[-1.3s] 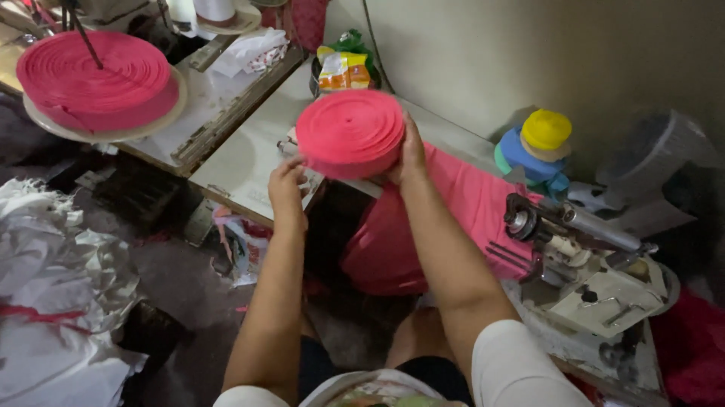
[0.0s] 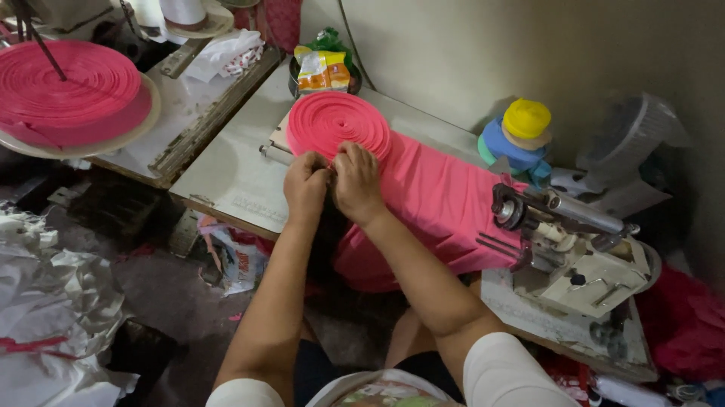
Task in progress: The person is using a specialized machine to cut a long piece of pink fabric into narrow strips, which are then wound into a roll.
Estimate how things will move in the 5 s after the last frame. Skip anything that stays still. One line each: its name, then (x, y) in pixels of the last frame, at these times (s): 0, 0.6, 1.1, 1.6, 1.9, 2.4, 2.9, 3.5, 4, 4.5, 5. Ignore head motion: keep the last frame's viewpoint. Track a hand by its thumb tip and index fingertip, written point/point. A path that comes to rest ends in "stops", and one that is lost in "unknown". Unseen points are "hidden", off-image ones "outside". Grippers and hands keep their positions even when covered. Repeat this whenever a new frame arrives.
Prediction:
small roll of pink fabric strip: (339, 127) (337, 130) (330, 139) (235, 146) (223, 111) (230, 100) stops
left hand: (328, 172)/(327, 169) (327, 175)/(324, 177) (282, 155)/(268, 145) (196, 144)/(191, 138) (190, 104)/(189, 102) (189, 95)/(171, 102) (309, 87)/(299, 72) (306, 77)/(299, 73) (313, 89)/(315, 88) (320, 86)/(317, 81) (317, 93)/(317, 92)
right hand: (332, 167)/(337, 170) (338, 170)/(337, 172) (354, 120)/(366, 104) (329, 93)/(328, 84) (358, 77)/(357, 76) (341, 81)/(344, 77) (333, 83)/(337, 81) (337, 86)/(342, 88) (336, 83)/(341, 79) (336, 67)/(337, 68) (349, 54)/(347, 53)

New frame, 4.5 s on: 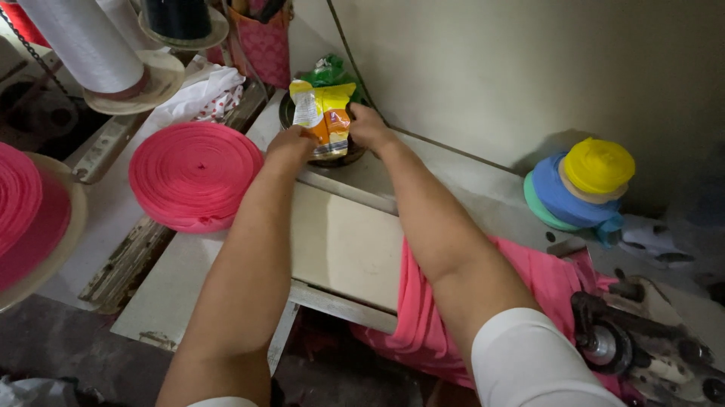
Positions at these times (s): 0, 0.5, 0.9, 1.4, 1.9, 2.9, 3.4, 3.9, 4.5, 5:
small roll of pink fabric strip: (197, 175) (197, 175) (197, 175) (197, 175) (159, 178) (166, 174) (159, 180) (165, 183) (167, 185) (175, 170)
yellow and orange snack bag: (323, 116) (327, 119) (330, 118) (332, 129) stops
yellow chip: hidden hidden (362, 94) (383, 87) (324, 76) hidden (504, 350) (387, 119) hidden hidden
left hand: (315, 147)/(312, 137) (312, 153)/(313, 149) (314, 155)/(319, 147) (292, 158)/(292, 159) (275, 164)/(257, 159) (165, 212)/(130, 204) (194, 213)/(182, 202) (192, 226)/(168, 205) (117, 212)/(87, 208) (169, 235)/(131, 211)
right hand: (335, 126)/(337, 123) (352, 105)/(349, 102) (363, 97)/(364, 102) (392, 86)/(388, 88) (355, 69)/(351, 46) unknown

